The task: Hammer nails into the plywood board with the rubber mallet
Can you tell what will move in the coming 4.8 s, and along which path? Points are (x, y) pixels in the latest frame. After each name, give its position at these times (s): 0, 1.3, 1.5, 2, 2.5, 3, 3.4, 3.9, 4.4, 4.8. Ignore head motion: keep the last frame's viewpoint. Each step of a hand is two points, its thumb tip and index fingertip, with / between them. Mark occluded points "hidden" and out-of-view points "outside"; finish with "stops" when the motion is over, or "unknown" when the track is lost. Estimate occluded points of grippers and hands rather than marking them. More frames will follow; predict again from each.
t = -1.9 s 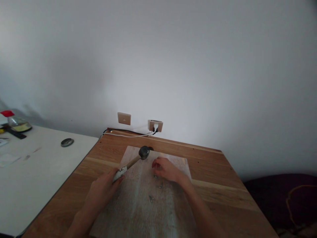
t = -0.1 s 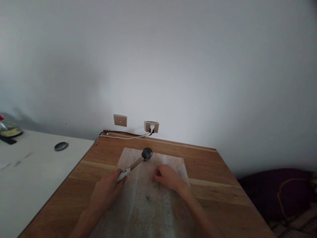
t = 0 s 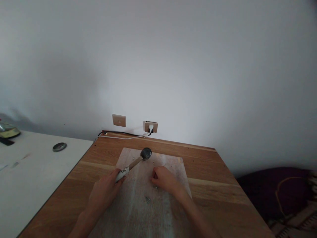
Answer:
rubber mallet with white-wrapped handle: (133, 165) (134, 166) (137, 167) (134, 166) (131, 168) (139, 166) (142, 167) (138, 166) (132, 167) (135, 167)
left hand: (122, 178)/(121, 177) (124, 179)/(124, 178) (126, 180)/(126, 178) (124, 178)/(124, 177) (121, 180)/(122, 178) (130, 178)/(130, 176) (134, 178)/(133, 177) (129, 178)/(128, 176) (124, 179)/(123, 178) (127, 179)/(126, 178)
right hand: (153, 178)/(154, 179) (149, 163)/(148, 159) (157, 163)/(155, 158) (160, 183)/(158, 187) (155, 161)/(152, 161) (154, 162)/(153, 161) (160, 178)/(160, 178) (162, 172)/(160, 172) (163, 164)/(160, 166) (161, 163)/(158, 165)

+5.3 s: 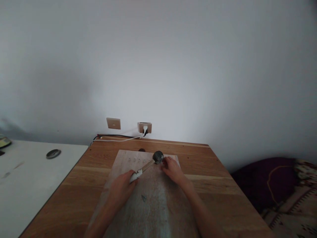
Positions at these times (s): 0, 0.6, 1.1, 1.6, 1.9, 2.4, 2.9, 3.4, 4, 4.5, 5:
rubber mallet with white-wrapped handle: (145, 168) (140, 166) (140, 167) (138, 166) (140, 167) (141, 167) (150, 169) (148, 168) (148, 168) (148, 168) (152, 169)
small metal nail: hidden hidden hidden (152, 174) (162, 158) (161, 162) hidden hidden hidden hidden hidden
left hand: (136, 179)/(136, 178) (134, 178)/(133, 178) (132, 179)/(133, 177) (132, 177)/(133, 175) (132, 179)/(133, 177) (134, 179)/(134, 176) (143, 180)/(142, 179) stops
right hand: (162, 167)/(162, 164) (146, 202)/(144, 204) (146, 199)/(140, 197) (152, 175)/(151, 176) (163, 160)/(160, 158) (161, 163)/(160, 163) (168, 163)/(168, 155) (149, 199)/(145, 198) (158, 185)/(154, 185) (170, 163)/(166, 162) (169, 164)/(166, 161)

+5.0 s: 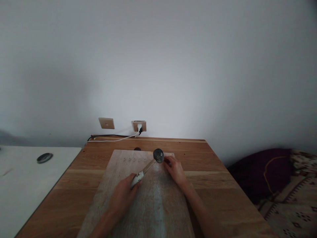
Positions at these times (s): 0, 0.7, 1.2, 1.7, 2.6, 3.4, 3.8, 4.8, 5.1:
rubber mallet with white-wrapped handle: (146, 169) (151, 170) (155, 185) (172, 172) stops
plywood board: (140, 194) (140, 194) (140, 194) (140, 194) (197, 182) (165, 173) (159, 175) stops
right hand: (165, 162)/(162, 160) (179, 173)/(178, 164) (189, 189)/(190, 180) (179, 214)/(176, 203) (244, 213)/(238, 201) (205, 196)/(205, 193) (186, 139)/(186, 137) (173, 140)/(172, 141) (172, 140)/(171, 141)

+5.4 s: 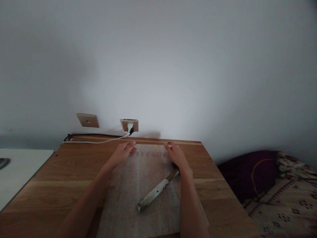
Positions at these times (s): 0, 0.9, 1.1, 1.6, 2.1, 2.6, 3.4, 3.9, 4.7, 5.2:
bunch of small metal nails: hidden hidden hidden hidden (138, 151) (136, 154) (127, 149) (138, 154) (122, 147) (127, 151)
left hand: (137, 142)/(135, 146) (133, 154)/(138, 150) (133, 153)/(138, 149) (139, 154)/(143, 155) (141, 145)/(142, 145) (137, 143)/(139, 143) (131, 142)/(127, 143) (140, 146)/(138, 148) (126, 138)/(123, 140) (129, 144)/(126, 143)
right hand: (165, 144)/(166, 143) (165, 153)/(164, 145) (167, 152)/(163, 147) (159, 153)/(157, 153) (158, 146)/(153, 145) (149, 144)/(144, 143) (155, 144)/(153, 142) (152, 143)/(153, 145) (148, 144)/(150, 148) (144, 153)/(142, 155)

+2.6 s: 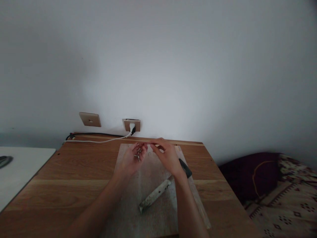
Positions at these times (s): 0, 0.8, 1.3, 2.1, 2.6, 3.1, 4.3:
bunch of small metal nails: (138, 154) (130, 149) (141, 154) (125, 147) (130, 151) (131, 153) (142, 156)
left hand: (139, 143)/(141, 143) (132, 142)/(129, 143) (141, 146)/(140, 148) (128, 138)/(125, 140) (131, 144)/(128, 143) (131, 145)/(130, 144) (141, 148)/(142, 153)
right hand: (151, 145)/(146, 144) (156, 144)/(155, 142) (154, 143)/(155, 145) (150, 144)/(151, 148) (145, 153)/(144, 155) (143, 154)/(142, 156) (143, 153)/(141, 150)

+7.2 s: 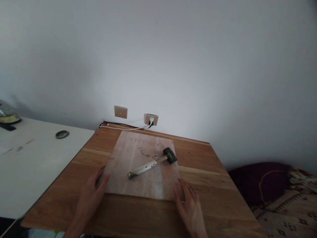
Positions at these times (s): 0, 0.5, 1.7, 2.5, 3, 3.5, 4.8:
rubber mallet with white-wrapped handle: (154, 163) (154, 163) (154, 163) (167, 179) (186, 184) stops
plywood board: (144, 163) (115, 157) (145, 169) (152, 172) stops
right hand: (177, 190)/(177, 181) (149, 184)/(149, 174) (180, 189)/(181, 183) (162, 174)/(160, 178) (186, 176)/(180, 181) (182, 176)/(179, 175) (181, 174)/(179, 176)

